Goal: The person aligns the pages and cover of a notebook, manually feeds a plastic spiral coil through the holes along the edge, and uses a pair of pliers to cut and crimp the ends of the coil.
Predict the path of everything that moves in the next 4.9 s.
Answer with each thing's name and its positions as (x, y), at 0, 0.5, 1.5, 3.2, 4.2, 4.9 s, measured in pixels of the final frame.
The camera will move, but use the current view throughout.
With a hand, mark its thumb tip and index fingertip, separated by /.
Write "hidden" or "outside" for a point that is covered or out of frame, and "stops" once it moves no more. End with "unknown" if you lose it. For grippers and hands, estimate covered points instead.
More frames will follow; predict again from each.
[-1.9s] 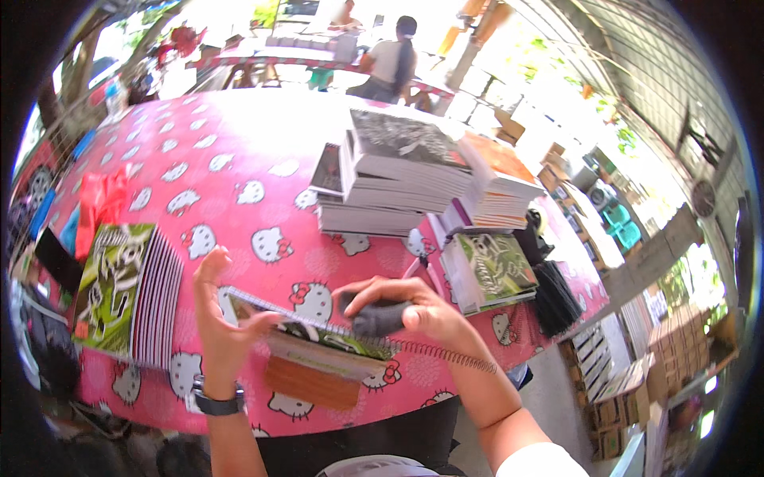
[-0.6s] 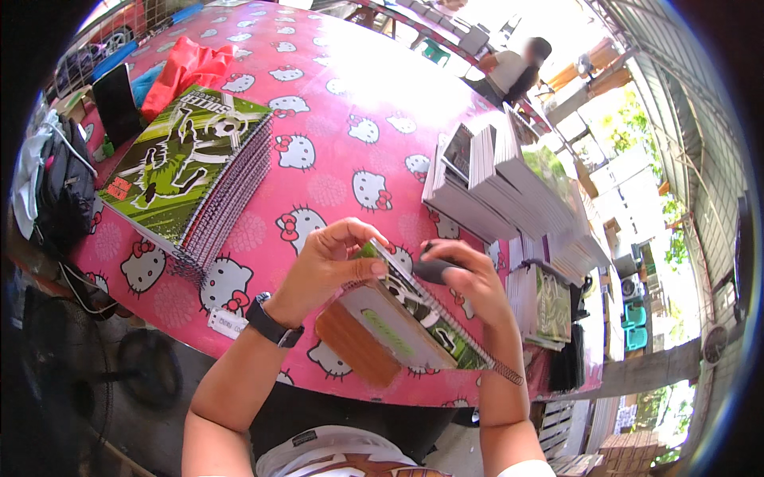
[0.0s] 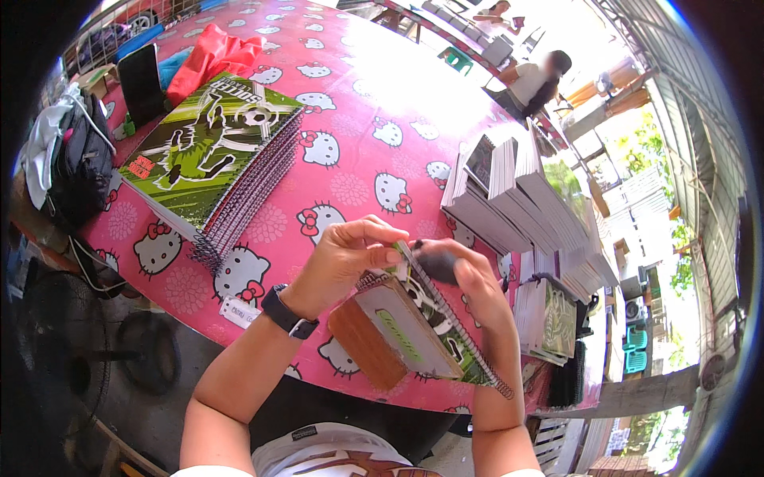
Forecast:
green soccer notebook: (432, 315) (435, 318) (507, 390) (212, 134) stops
green soccer notebook: (559, 322) (559, 322) (559, 322) (559, 322) (422, 301) (370, 287)
black rubber pad: (439, 265) (449, 279) stops
black spiral coil: (454, 322) (457, 316) (524, 372) (265, 161) stops
left hand: (396, 262)/(403, 241) (400, 257)/(410, 243) (531, 376)/(548, 349) (296, 221)/(301, 168) (389, 299)/(405, 261) (303, 219)/(314, 185)
right hand: (470, 266)/(426, 252) (463, 301)/(479, 271) (546, 371)/(542, 358) (528, 342)/(539, 331) (459, 358)/(472, 342) outside/(566, 469)

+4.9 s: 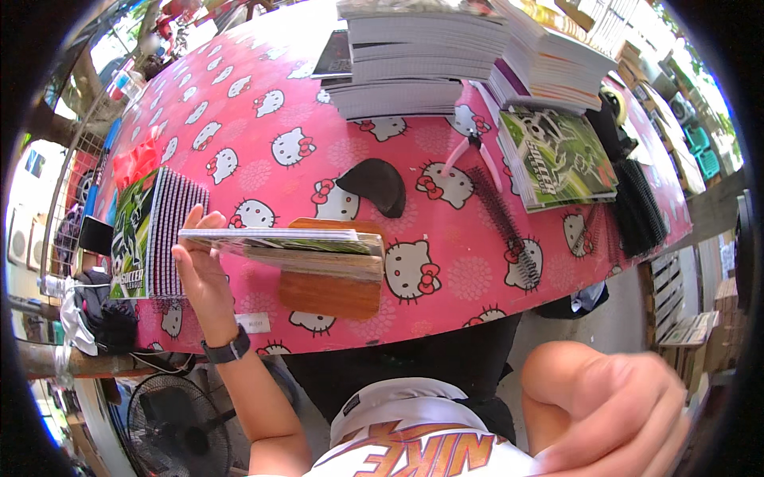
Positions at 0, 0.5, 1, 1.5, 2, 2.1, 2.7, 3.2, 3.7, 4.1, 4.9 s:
green soccer notebook: (281, 247) (297, 240) (288, 237) (284, 243) (285, 240) (291, 237) (296, 236) (289, 235) (291, 236) (288, 238) (300, 243)
black rubber pad: (375, 186) (375, 186) (375, 186) (375, 186) (375, 186) (375, 186) (377, 191) (390, 198) (410, 192) (407, 220) (423, 246)
black spiral coil: (499, 221) (496, 212) (466, 261) (435, 276) (448, 281) (445, 264) (451, 257) (446, 263) (442, 269) (461, 267) (444, 293)
left hand: (184, 245)/(197, 208) (266, 242)/(205, 206) (389, 248)/(372, 210) (363, 256)/(366, 248) (367, 248)/(369, 234) (377, 256)/(384, 237) (397, 252)/(390, 242) (394, 259)/(386, 242) (389, 265)/(376, 248) (385, 272)/(378, 250) (357, 266)/(330, 244)
right hand: outside (490, 208)/(500, 202) (464, 231)/(453, 198) (400, 246)/(391, 232) (412, 250)/(385, 236) (416, 235)/(405, 215) (391, 219)/(367, 179) (398, 231)/(387, 178) (416, 217)/(411, 177) (431, 243)/(398, 202) (470, 253)/(398, 239)

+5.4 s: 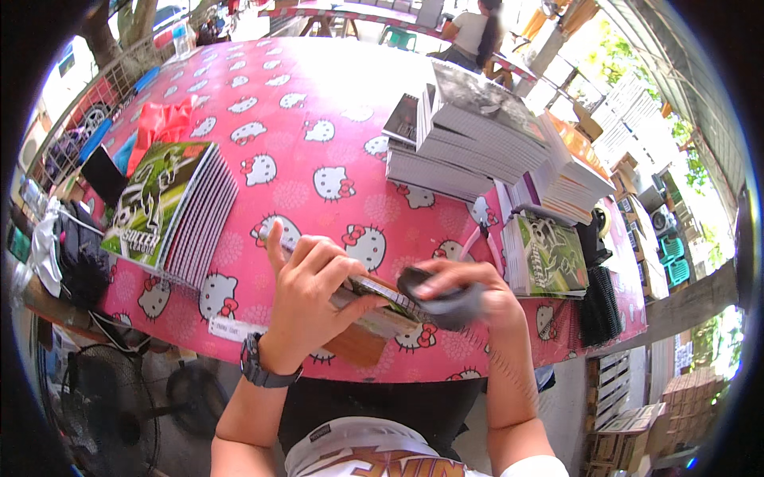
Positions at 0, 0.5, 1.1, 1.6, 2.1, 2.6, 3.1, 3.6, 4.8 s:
green soccer notebook: (352, 286) (341, 282) (349, 278) (349, 280) (353, 276) (362, 277) (385, 332) (385, 322) (150, 195)
black rubber pad: (442, 298) (396, 262) (406, 264) (359, 240) (343, 218) (360, 220) hidden hidden (419, 260)
black spiral coil: (463, 330) (434, 316) (410, 304) (389, 287) (373, 278) (388, 268) (375, 293) (371, 267) (178, 202)
left hand: (379, 296)/(359, 273) (378, 301)/(360, 238) (316, 261)/(276, 207) (300, 251)/(284, 212) (289, 247)/(281, 216) (295, 244)/(290, 216) (407, 296)/(411, 273) (374, 257)/(325, 213) (109, 212)/(116, 210)
right hand: (462, 291)/(418, 280) (434, 272)/(402, 265) (416, 261)/(383, 254) (380, 240)/(365, 233) (360, 225)/(340, 225) (362, 240)/(364, 211) (409, 304)/(434, 275) (481, 258)/(478, 250) (547, 269)/(545, 244)

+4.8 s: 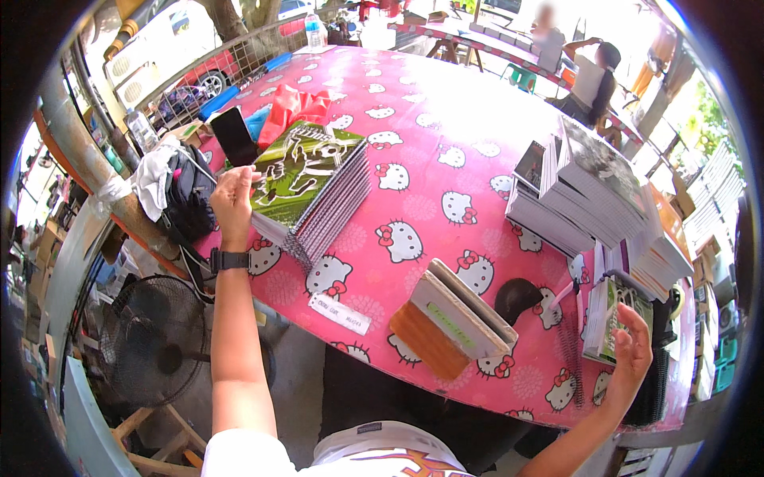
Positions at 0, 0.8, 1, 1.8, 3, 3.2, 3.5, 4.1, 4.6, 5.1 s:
green soccer notebook: (623, 316) (599, 313) (514, 317) (430, 287) (462, 293) (458, 296) (454, 298) (460, 293) stops
black rubber pad: (517, 298) (517, 298) (517, 298) (517, 298) (517, 298) (517, 298) (517, 298) (517, 298) (517, 298) (531, 313)
black spiral coil: (571, 352) (571, 352) (571, 352) (571, 352) (547, 356) (541, 357) (538, 340) (555, 342) (545, 374) (544, 365)
left hand: (249, 167)/(254, 168) (416, 323)/(433, 273) (491, 326)/(508, 305) (402, 262)/(407, 233) (511, 340)/(531, 314) (512, 339)/(528, 313) (519, 340)/(533, 316) (526, 326)/(526, 318) (521, 339)/(516, 329) (521, 342)/(518, 335)
right hand: (622, 332)/(626, 311) (597, 356)/(607, 338) (505, 392)/(516, 363) (513, 352)/(521, 340) (530, 355)/(537, 340) (526, 355)/(530, 342) (530, 346)/(541, 331) (540, 344)/(537, 335) (519, 320)/(541, 297) (520, 321)/(530, 292)

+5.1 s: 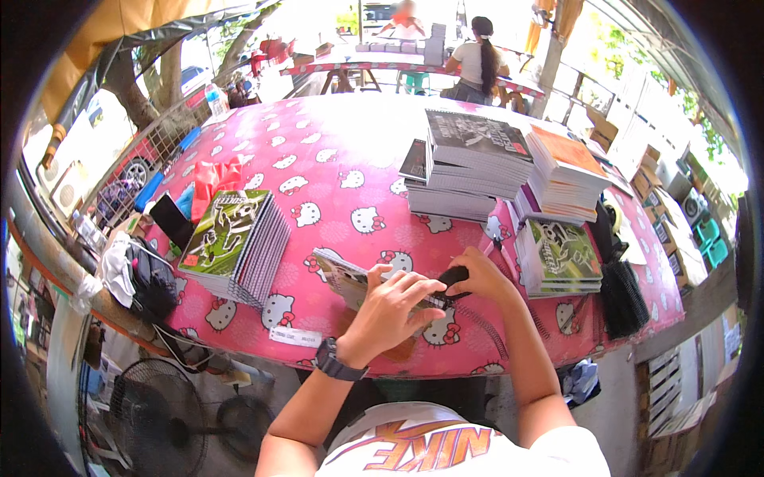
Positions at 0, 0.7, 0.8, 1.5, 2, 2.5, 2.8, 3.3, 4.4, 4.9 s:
green soccer notebook: (372, 286) (365, 292) (366, 291) (377, 308) (367, 309) (373, 304) (376, 302) (369, 294) (403, 302) (409, 303)
black rubber pad: (454, 280) (451, 294) (449, 291) (423, 277) (442, 270) (440, 289) (408, 276) (401, 260) (412, 257) (406, 250)
black spiral coil: (472, 315) (471, 325) (477, 324) (460, 329) (450, 330) (441, 322) (454, 320) (442, 316) (450, 304) (434, 300)
left hand: (438, 304)/(434, 299) (432, 306)/(426, 299) (430, 308)/(422, 295) (407, 312)/(392, 295) (406, 312)/(391, 296) (398, 302)/(382, 282) (394, 297)/(379, 269) (384, 295)/(357, 235) (366, 280)/(355, 268) (359, 275)/(354, 259)
right hand: (452, 292)/(451, 265) (447, 321)/(450, 286) (446, 316)/(450, 282) (441, 312)/(432, 294) (463, 305)/(453, 287) (448, 297)/(434, 280) (446, 288)/(423, 269) (432, 271)/(412, 253) (419, 278)/(412, 264) (415, 259)/(397, 253)

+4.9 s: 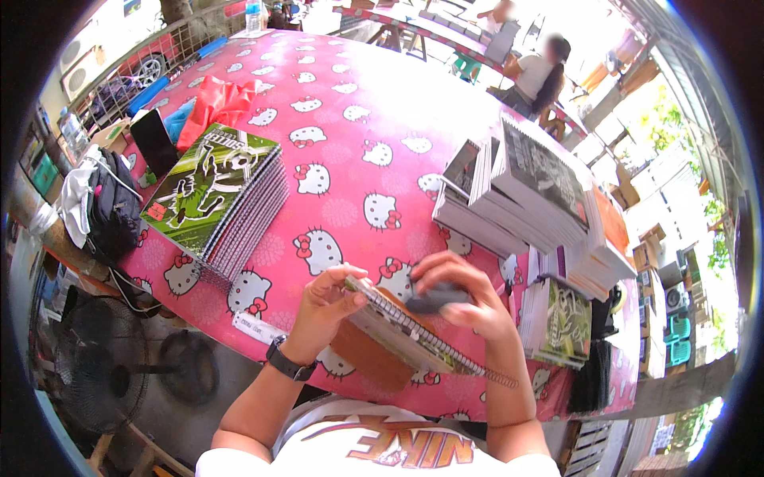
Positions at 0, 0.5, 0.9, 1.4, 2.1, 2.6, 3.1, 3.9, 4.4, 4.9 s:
green soccer notebook: (406, 332) (410, 331) (429, 343) (458, 355) (197, 158) (214, 178) stops
green soccer notebook: (567, 322) (567, 322) (567, 322) (567, 322) (567, 322) (567, 322) (564, 323) (562, 322) (569, 315) (488, 301)
black rubber pad: (438, 298) (418, 291) (413, 277) (413, 277) (413, 277) (413, 277) (413, 277) (413, 277) (413, 277) hidden
black spiral coil: (437, 342) (431, 334) (449, 341) (467, 340) (235, 180) (242, 192) stops
left hand: (365, 294)/(364, 270) (356, 292)/(356, 266) (389, 304)/(399, 279) (466, 345)/(468, 335) (131, 189)/(112, 178) (149, 208)/(136, 198) (392, 320)/(379, 275) (415, 352)/(415, 307) (480, 361)/(497, 324) (383, 307)/(382, 268)
right hand: (449, 320)/(423, 291) (416, 311)/(396, 288) (440, 325)/(446, 285) (458, 356)/(478, 340) (565, 304)/(584, 267) (546, 327)/(569, 310) (532, 329)/(541, 319) (535, 341)/(539, 333) (528, 359)/(536, 335) (486, 336)/(510, 299)

